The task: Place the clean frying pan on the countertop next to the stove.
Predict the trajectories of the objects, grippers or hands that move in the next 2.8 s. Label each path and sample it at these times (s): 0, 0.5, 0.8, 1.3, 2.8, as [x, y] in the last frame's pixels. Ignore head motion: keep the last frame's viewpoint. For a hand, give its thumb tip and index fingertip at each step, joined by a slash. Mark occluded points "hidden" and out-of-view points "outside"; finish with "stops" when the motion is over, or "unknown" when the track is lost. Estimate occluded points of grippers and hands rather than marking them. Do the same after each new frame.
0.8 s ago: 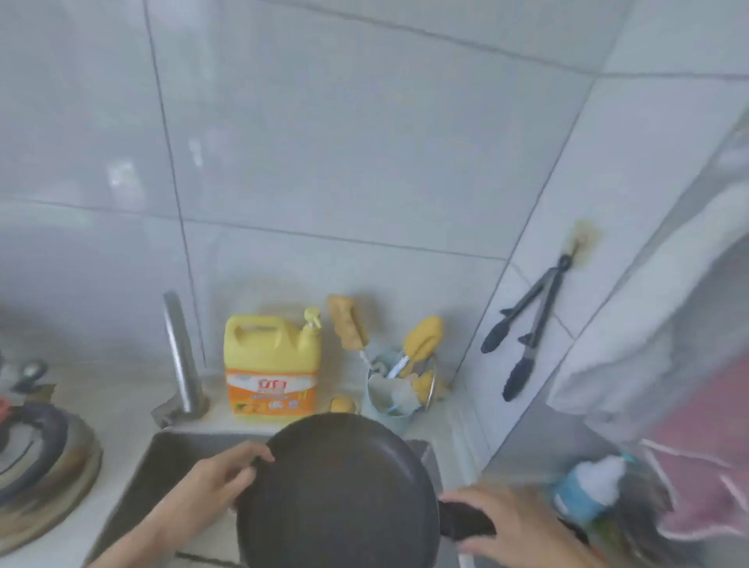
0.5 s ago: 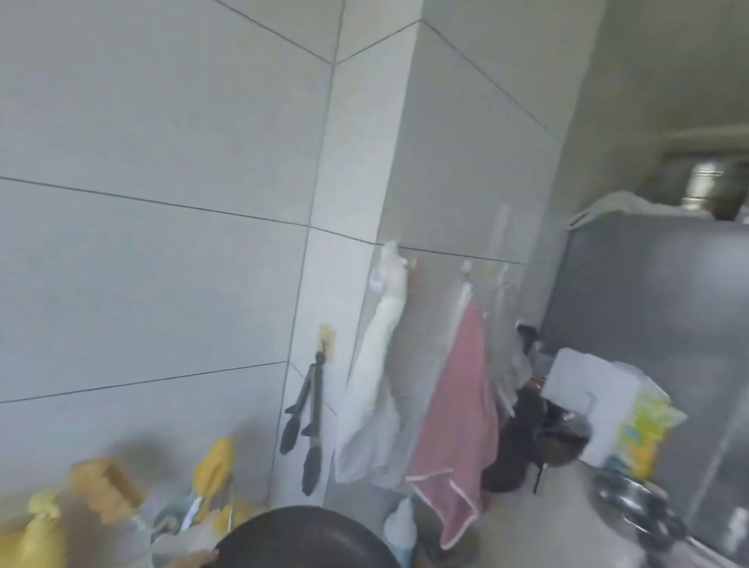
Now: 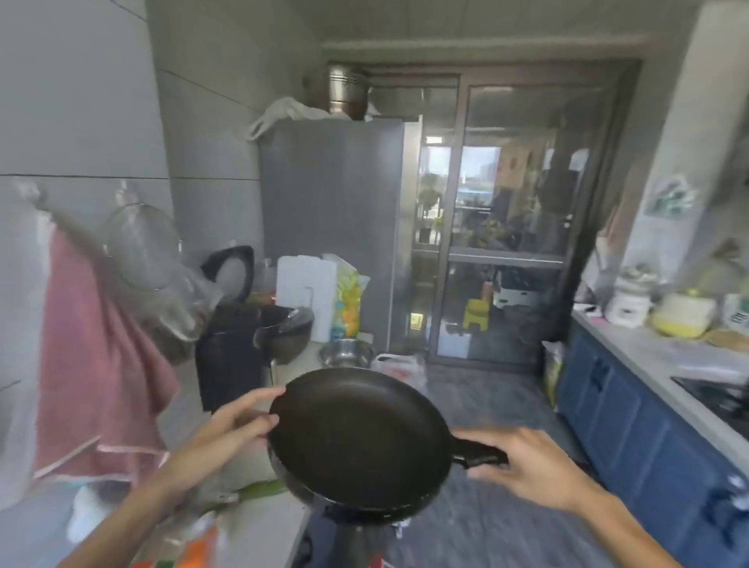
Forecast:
black frying pan: [359, 443] [706, 420] outside outside outside
left hand: [286, 421]/[289, 391] [623, 385]/[644, 367] outside outside outside
right hand: [462, 473]/[442, 426] outside outside outside outside

